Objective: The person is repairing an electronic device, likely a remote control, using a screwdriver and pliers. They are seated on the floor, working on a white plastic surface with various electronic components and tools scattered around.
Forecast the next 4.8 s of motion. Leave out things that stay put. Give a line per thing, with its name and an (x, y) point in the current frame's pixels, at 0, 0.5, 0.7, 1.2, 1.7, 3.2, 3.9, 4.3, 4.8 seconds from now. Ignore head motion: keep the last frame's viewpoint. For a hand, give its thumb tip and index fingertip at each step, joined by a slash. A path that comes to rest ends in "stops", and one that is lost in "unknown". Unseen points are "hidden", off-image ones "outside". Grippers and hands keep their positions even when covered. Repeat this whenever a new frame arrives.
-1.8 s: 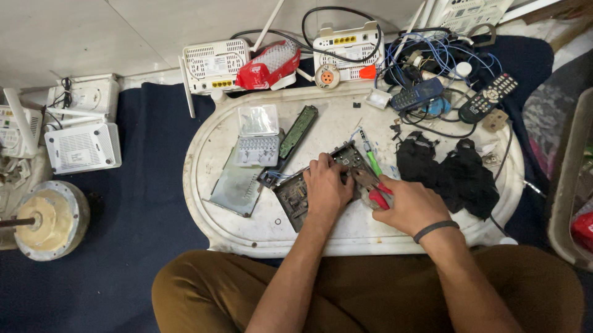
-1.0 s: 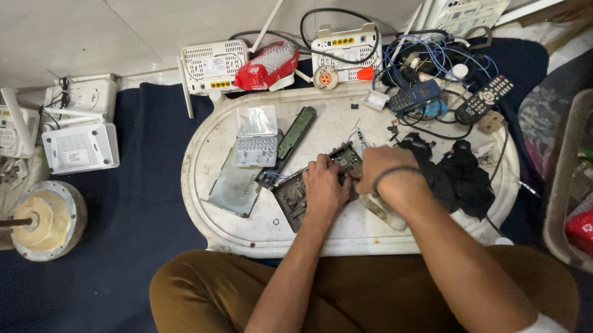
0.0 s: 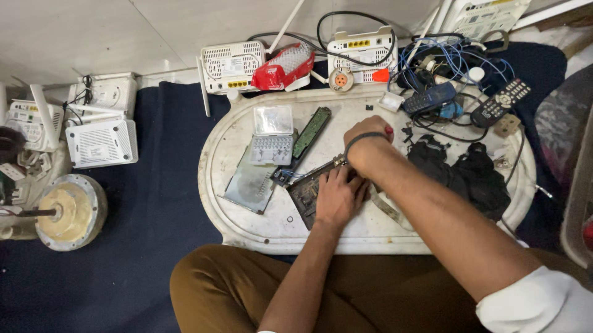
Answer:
red-handled pliers: (387, 132) (398, 130) (409, 128) hidden hidden (416, 161) stops
black device casing with circuit board: (321, 189) (324, 186) (326, 183) (327, 183) (327, 183) (338, 185) (343, 181) (345, 181) (345, 176)
flat white ribbon cable: (386, 207) (386, 207) (386, 207) (386, 207) (386, 207) (386, 207) (386, 207) (386, 190) (391, 186)
left hand: (366, 188)/(363, 180) (365, 186)/(363, 177) (364, 185)/(364, 174) (363, 184)/(362, 173) (362, 183)/(360, 175) (364, 182)/(359, 168) (355, 215)/(353, 152) (357, 207)/(349, 147) (361, 199)/(346, 144)
right hand: (372, 168)/(370, 154) (378, 167)/(378, 151) (381, 167)/(381, 149) (381, 182)/(386, 156) (378, 179)/(384, 160) (408, 166)/(411, 148) (406, 167)/(411, 162) (381, 196)/(391, 199) (390, 206)/(396, 200)

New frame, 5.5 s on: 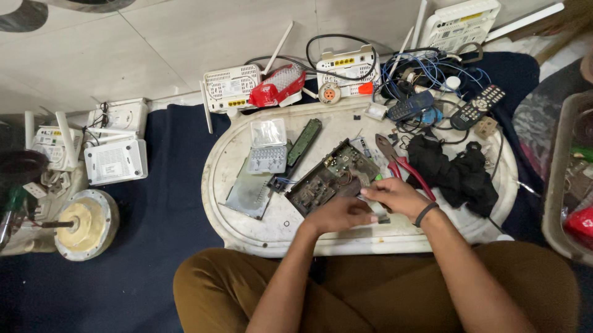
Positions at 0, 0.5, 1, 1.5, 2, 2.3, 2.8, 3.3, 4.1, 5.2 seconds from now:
long black panel with green circuit board: (297, 154) (297, 154) (297, 154) (298, 154) (299, 156) (299, 158) (296, 156) (298, 151) (310, 150) (334, 165)
flat white ribbon cable: (372, 201) (361, 191) (344, 188) (347, 188) (351, 185) (354, 182) (357, 177) (363, 171) (367, 165) (362, 173)
left hand: (372, 218)/(366, 213) (354, 210)/(356, 196) (335, 199)/(338, 196) (289, 180)/(291, 170) (296, 199)/(301, 188) (302, 198)/(307, 188) (293, 173)/(295, 168) (300, 169)/(284, 144) (322, 159)/(317, 150) (329, 176)/(336, 161)
right hand: (365, 193)/(368, 201) (366, 176)/(364, 183) (342, 207)/(334, 190) (340, 199)/(340, 183) (345, 193)/(344, 180) (348, 190)/(347, 178) (350, 184)/(351, 172) (356, 178)/(356, 166) (362, 171)/(362, 160) (357, 183)/(357, 166)

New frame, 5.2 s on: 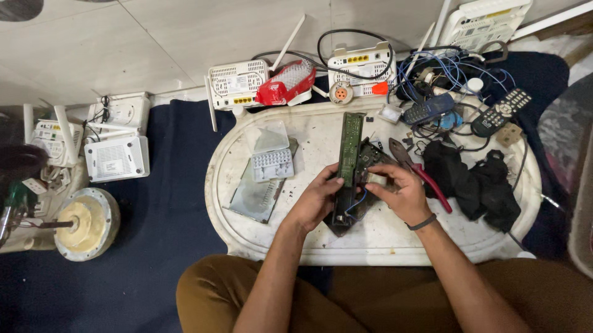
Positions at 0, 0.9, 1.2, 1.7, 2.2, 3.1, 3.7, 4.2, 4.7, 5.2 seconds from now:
flat white ribbon cable: (375, 179) (373, 181) (375, 177) (374, 175) (373, 176) (373, 185) (370, 189) stops
left hand: (341, 181)/(348, 164) (343, 182)/(352, 168) (344, 181)/(353, 164) (343, 177)/(354, 164) (346, 178)/(357, 165) (347, 181)/(355, 166) (341, 175)/(350, 166) (345, 178)/(348, 166) (350, 180)/(354, 167) (352, 187)/(351, 161)
right hand: (369, 189)/(370, 171) (365, 190)/(365, 174) (369, 186)/(367, 171) (382, 175)/(372, 171) (381, 175)/(370, 180) (364, 192)/(364, 180) (361, 196)/(359, 186) (358, 198)/(356, 188) (358, 194)/(361, 185) (358, 188)/(363, 184)

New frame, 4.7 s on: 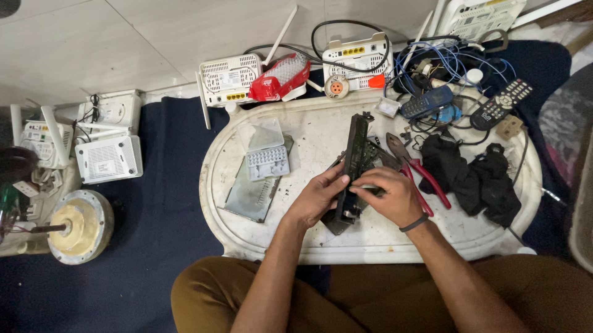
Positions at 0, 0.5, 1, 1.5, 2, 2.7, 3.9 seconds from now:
long black panel with green circuit board: (352, 168) (351, 161) (353, 159) (349, 158) (348, 159) (332, 160) (329, 158)
flat white ribbon cable: (367, 189) (367, 187) (369, 184) (366, 178) (362, 181) (355, 173) (355, 173)
left hand: (346, 178)/(351, 163) (348, 185)/(347, 157) (355, 187)/(352, 156) (352, 183)/(347, 153) (350, 187)/(344, 156) (338, 177)/(332, 157) (334, 177)/(325, 147)
right hand: (355, 192)/(358, 182) (354, 186)/(360, 182) (360, 184)/(364, 179) (359, 186)/(362, 170) (358, 188)/(358, 167) stops

